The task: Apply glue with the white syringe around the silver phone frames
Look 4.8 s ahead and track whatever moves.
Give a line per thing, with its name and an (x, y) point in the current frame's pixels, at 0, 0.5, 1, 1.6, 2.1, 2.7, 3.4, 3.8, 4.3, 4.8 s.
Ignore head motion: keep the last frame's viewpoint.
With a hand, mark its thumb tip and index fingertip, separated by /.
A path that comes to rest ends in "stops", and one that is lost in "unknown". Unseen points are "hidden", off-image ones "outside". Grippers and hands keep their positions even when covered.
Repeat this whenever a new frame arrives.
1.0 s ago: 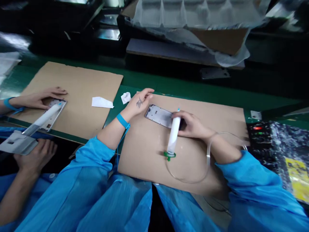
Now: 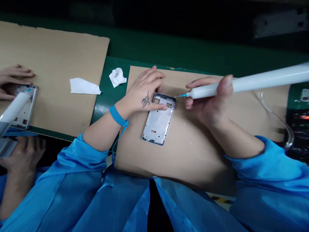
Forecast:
white glue syringe: (251, 83) (232, 97) (223, 105) (221, 104) (219, 103) (220, 102) (224, 102) (225, 101) (225, 100) (220, 101)
silver phone frame: (159, 119) (166, 121) stops
left hand: (169, 112)/(160, 96) (171, 118)/(162, 100) (169, 118)/(161, 100) (169, 114)/(164, 100) (168, 115)/(162, 99) (169, 115)/(163, 100) (168, 114)/(163, 100) (168, 114)/(163, 100) stops
right hand: (223, 72)/(189, 86) (171, 100)/(178, 99) (167, 105)/(176, 97) (167, 105)/(175, 98) (167, 104)/(175, 101) (166, 105)/(177, 101) (168, 105)/(179, 100) stops

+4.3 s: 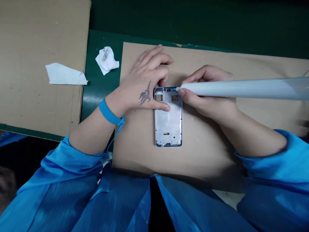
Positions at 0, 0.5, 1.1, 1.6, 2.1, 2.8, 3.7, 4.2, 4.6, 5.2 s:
white glue syringe: (251, 89) (244, 91) (237, 90) (236, 93) (239, 92) (257, 88) (220, 54) (145, 19) (205, 45) (199, 104)
silver phone frame: (168, 117) (168, 117) (168, 116) (167, 117) (168, 117) (170, 112) outside hidden hidden hidden
silver phone frame: hidden hidden hidden hidden hidden hidden outside outside (188, 2) (163, 94)
left hand: (169, 107)/(164, 91) (171, 106)/(167, 91) (172, 113)/(164, 90) (173, 109)/(162, 93) (172, 105)/(164, 90) (173, 105)/(165, 82) (164, 85)/(154, 48) (164, 85)/(154, 48) (153, 72)/(137, 33) (161, 80)/(160, 55)
right hand: (171, 94)/(186, 88) (170, 94)/(184, 87) (173, 92)/(185, 89) (171, 95)/(180, 88) (173, 94)/(183, 88) (193, 87)/(199, 84) (206, 19)/(218, 12) (130, 4)/outside (188, 23)/(210, 3) (173, 86)/(175, 71)

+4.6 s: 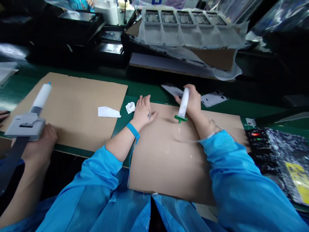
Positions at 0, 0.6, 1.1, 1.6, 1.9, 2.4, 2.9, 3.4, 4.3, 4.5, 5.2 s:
white glue syringe: (184, 104) (187, 132) (216, 117) (207, 123) (203, 124) (202, 126) (203, 125) (204, 125) (207, 124) stops
silver phone frame: (173, 91) (166, 124) (168, 134) (168, 138) stops
left hand: (158, 113)/(150, 96) (163, 118)/(162, 106) (168, 133)/(163, 118) (167, 133)/(163, 121) stops
right hand: (174, 95)/(182, 90) (170, 121)/(171, 114) (195, 108)/(183, 108) (173, 121)/(176, 119) (167, 123)/(173, 121) (167, 123)/(173, 120) (167, 123)/(174, 121) (167, 124)/(173, 121) (168, 123)/(174, 121) stops

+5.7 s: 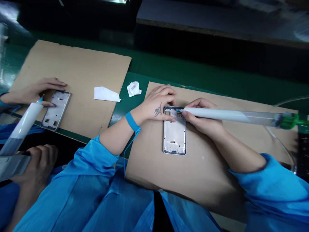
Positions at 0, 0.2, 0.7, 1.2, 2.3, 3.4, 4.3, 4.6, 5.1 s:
white glue syringe: (234, 116) (231, 115) (234, 116) (234, 115) (244, 116) hidden (200, 111) (200, 115) (195, 108)
silver phone frame: (175, 130) (173, 130) (175, 130) (175, 130) (175, 129) hidden outside hidden hidden
left hand: (175, 125)/(172, 108) (177, 124)/(173, 108) (175, 124)/(173, 108) (176, 124)/(173, 109) (176, 122)/(174, 107) (167, 96)/(169, 95) (168, 103)/(164, 84) (149, 80)/(142, 74) (169, 122)/(172, 92)
right hand: (178, 112)/(187, 111) (176, 112)/(187, 110) (177, 111)/(188, 109) (177, 110)/(187, 108) (185, 107)/(195, 107) unknown

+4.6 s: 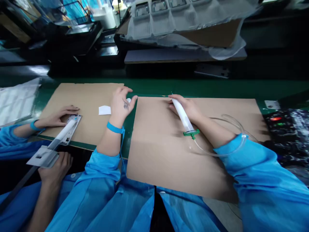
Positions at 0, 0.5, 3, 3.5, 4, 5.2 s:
white glue syringe: (182, 115) (178, 111) (110, 79) (113, 78) (113, 79) (202, 98)
silver phone frame: hidden hidden (100, 77) (105, 77) (107, 80) (159, 124)
left hand: (137, 96)/(133, 93) (160, 125)/(158, 102) unknown
right hand: (170, 107)/(168, 97) (168, 103)/(166, 94) (105, 80)/(101, 71) (111, 84)/(106, 70) (109, 85)/(108, 71) (187, 92)/(176, 101)

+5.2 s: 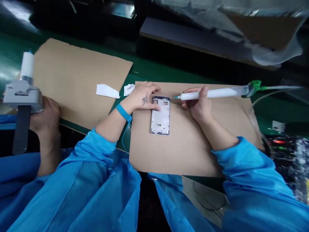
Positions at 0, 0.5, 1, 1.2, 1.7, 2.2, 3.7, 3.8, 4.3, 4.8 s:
white glue syringe: (217, 93) (206, 108) (205, 109) (204, 108) (206, 108) (205, 107) (208, 105) (208, 105) (209, 105) (212, 105)
silver phone frame: (160, 115) (164, 123) stops
left hand: (162, 111)/(161, 90) (164, 116)/(160, 104) (164, 116)/(161, 104) (165, 116)/(161, 104) (165, 116)/(162, 104) (165, 116)/(162, 105) (167, 116)/(161, 105) (166, 117)/(161, 106) (167, 115)/(162, 106) (165, 117)/(161, 105)
right hand: (204, 83)/(184, 93) (169, 105)/(173, 102) (167, 107)/(171, 104) (167, 106)/(171, 103) (167, 106)/(171, 104) (167, 107)/(172, 105) (169, 107)/(176, 105) (169, 105)/(176, 105) stops

